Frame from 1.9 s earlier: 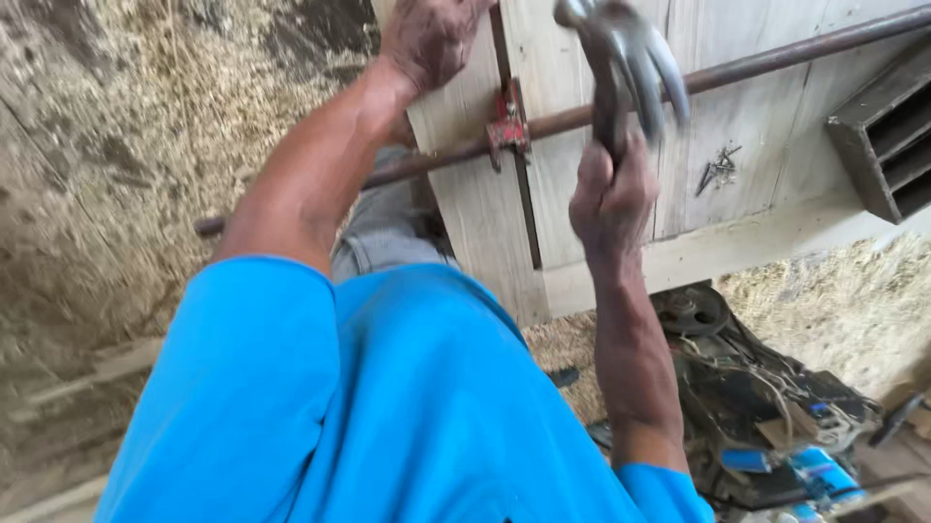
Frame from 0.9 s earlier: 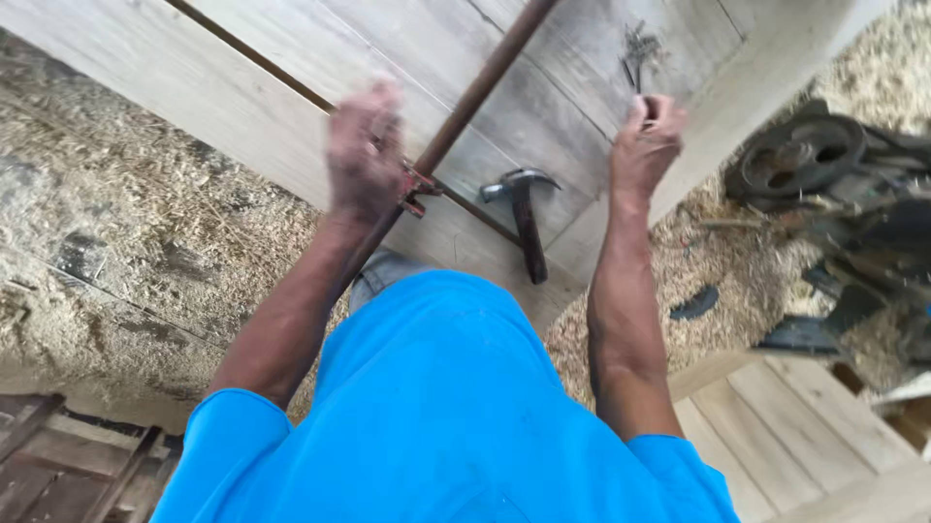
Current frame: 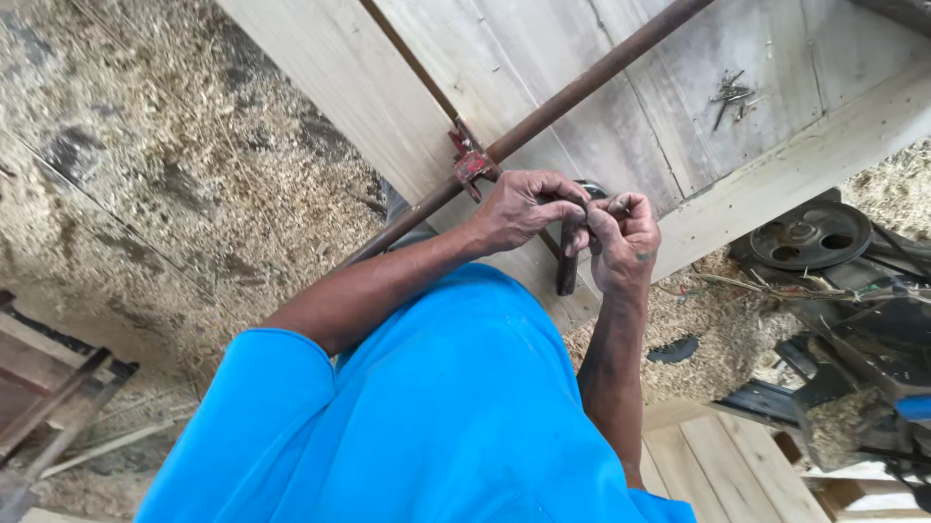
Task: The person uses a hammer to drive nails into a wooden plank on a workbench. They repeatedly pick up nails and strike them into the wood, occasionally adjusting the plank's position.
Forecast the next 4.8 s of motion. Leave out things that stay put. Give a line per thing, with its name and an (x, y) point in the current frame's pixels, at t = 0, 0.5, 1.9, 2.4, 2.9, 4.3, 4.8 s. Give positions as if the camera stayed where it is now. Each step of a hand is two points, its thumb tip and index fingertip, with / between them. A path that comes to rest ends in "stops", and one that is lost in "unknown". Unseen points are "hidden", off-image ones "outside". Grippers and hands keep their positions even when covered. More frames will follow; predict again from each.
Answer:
claw hammer with dark handle: (570, 240) (570, 240) (654, 27) (654, 20) (593, 24) (729, 120) (608, 21)
small metal nail: (589, 208) (517, 44) hidden hidden hidden hidden hidden
left hand: (577, 211)/(586, 198) (518, 46)/(522, 44) unknown
right hand: (599, 213)/(616, 207) (555, 245)/(592, 239) (621, 84)/(614, 107) (620, 79)/(619, 93) (585, 68)/(595, 93) (654, 109)/(643, 104) (601, 71)/(602, 99)

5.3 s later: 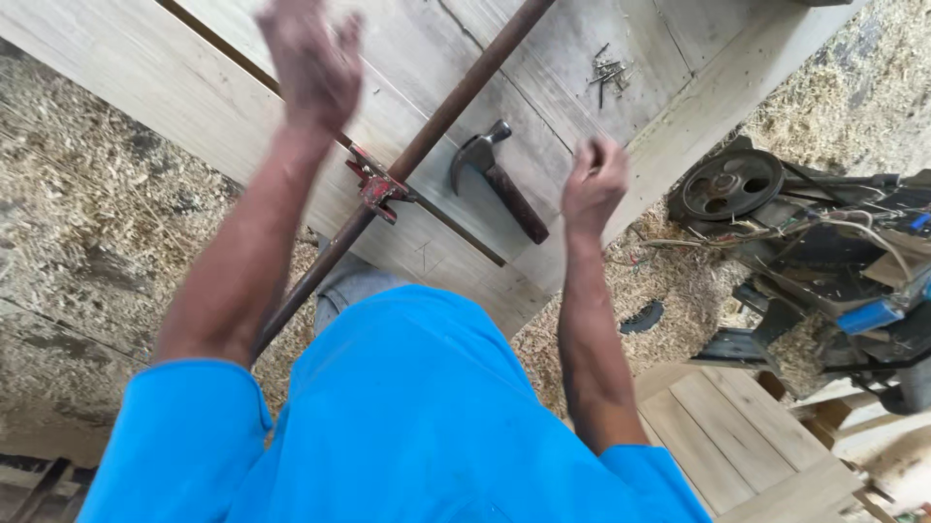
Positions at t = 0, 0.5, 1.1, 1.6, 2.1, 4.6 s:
claw hammer with dark handle: (498, 179) (498, 179) (498, 179) (516, 157) (511, 14) (501, 163)
right hand: (580, 146)/(584, 151) (524, 183)/(524, 177) (500, 191)/(521, 176) (508, 193)/(517, 193) (508, 74)/(499, 99) (565, 142)/(571, 147)

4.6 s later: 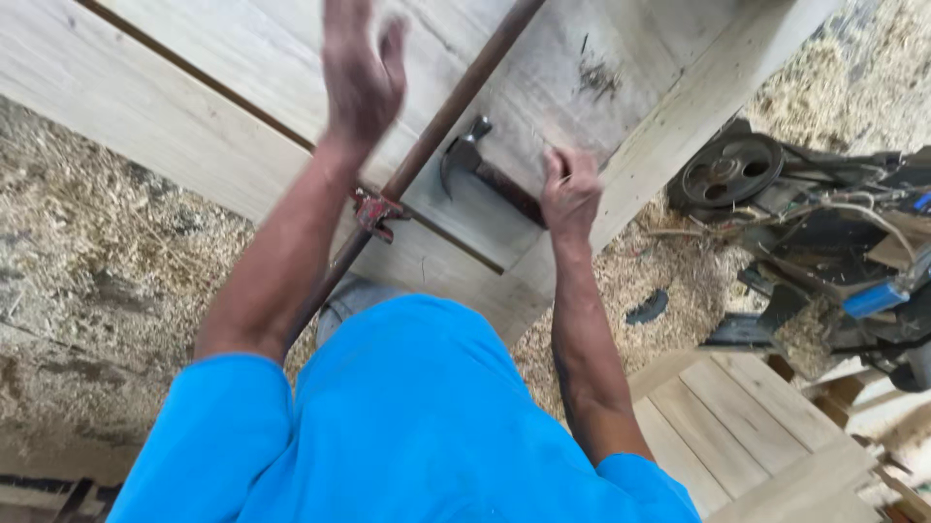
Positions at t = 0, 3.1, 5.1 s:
claw hammer with dark handle: (489, 174) outside (488, 197)
left hand: (388, 30)/(369, 2) outside (297, 318)/(262, 307)
right hand: (552, 151)/(558, 155) outside (600, 71)/(600, 69)

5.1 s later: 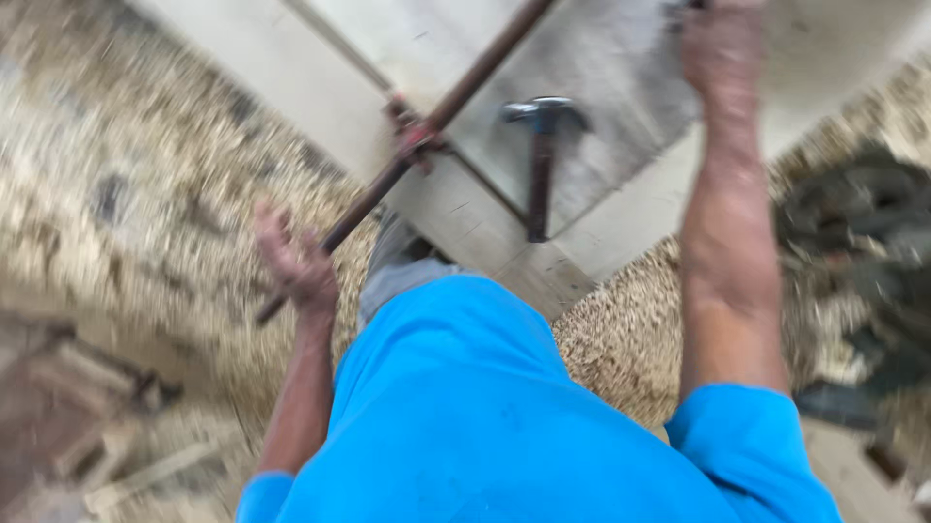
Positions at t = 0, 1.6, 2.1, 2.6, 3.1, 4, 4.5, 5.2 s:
claw hammer with dark handle: (543, 157) (516, 88) (474, 6) outside (578, 11) (464, 43) (486, 248) (590, 336)
left hand: (312, 217)/(283, 199) outside outside outside outside (335, 52)/(335, 30) (334, 63)/(321, 38) (383, 220)/(351, 217)
right hand: (699, 23)/(700, 21) (453, 141)/(474, 147) (435, 80)/(476, 26) (455, 67)/(500, 14) (469, 72)/(472, 34) (458, 77)/(480, 34) (488, 271)/(505, 258) (592, 337)/(608, 320)

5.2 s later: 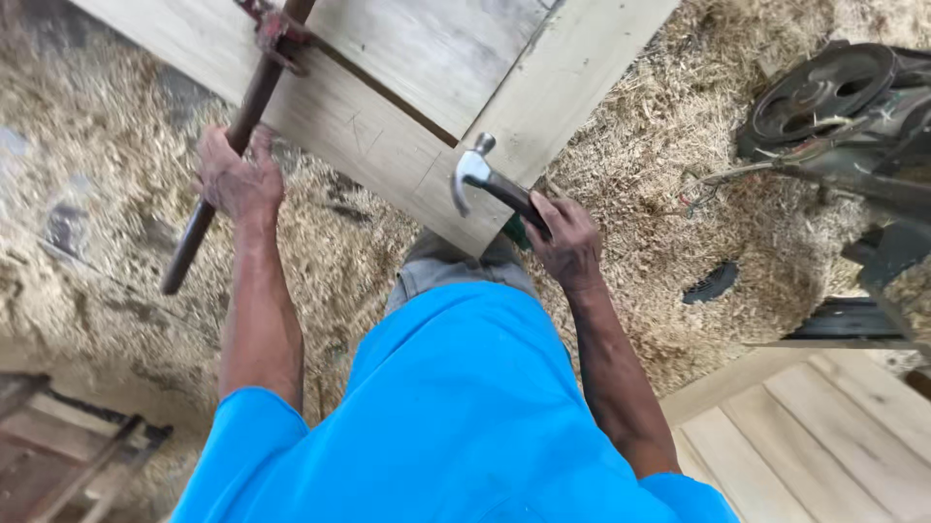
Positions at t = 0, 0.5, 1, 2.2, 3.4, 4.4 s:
claw hammer with dark handle: (499, 187) (508, 169) (574, 89) outside stops
left hand: (263, 130)/(232, 139) (261, 112)/(201, 96) (510, 166)/(443, 155) outside outside (553, 38)/(525, 39)
right hand: (525, 216)/(533, 186) (542, 180)/(546, 148) (646, 90)/(647, 51) outside outside outside

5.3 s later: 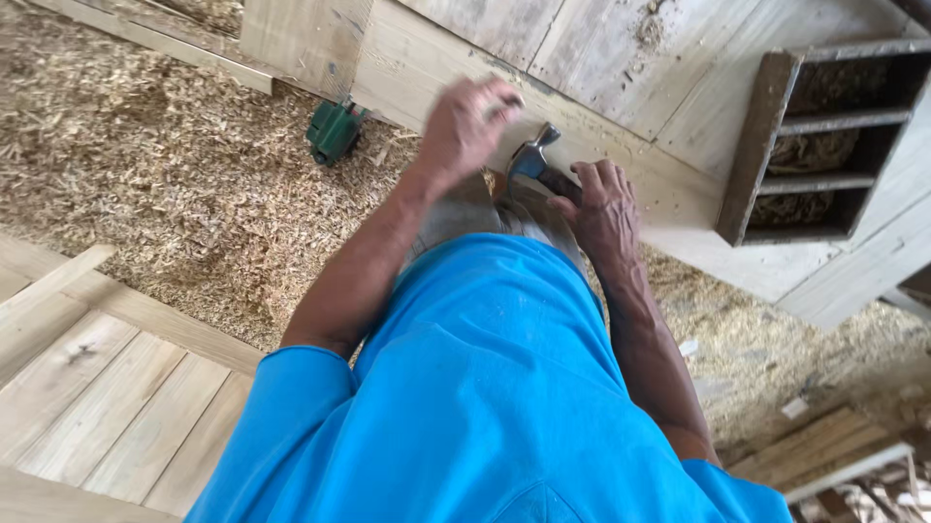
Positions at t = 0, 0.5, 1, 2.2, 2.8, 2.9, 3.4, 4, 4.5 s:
claw hammer with dark handle: (553, 177) (559, 158) (509, 22) (463, 6) (459, 1) outside outside (597, 31) (538, 153)
small metal nail: (516, 102) (454, 35) outside hidden hidden hidden hidden hidden hidden
left hand: (516, 105)/(516, 97) outside outside outside (267, 19)/(262, 10) (264, 6)/(264, 3) (277, 13)/outside (278, 22)/(279, 14) outside
right hand: (553, 203)/(574, 169) (525, 172)/(534, 178) (440, 63)/(454, 83) (402, 37)/(427, 47) (407, 23)/(409, 51) outside/(435, 24) (411, 24)/(409, 55) (398, 50)/(412, 50) (493, 176)/(506, 185)

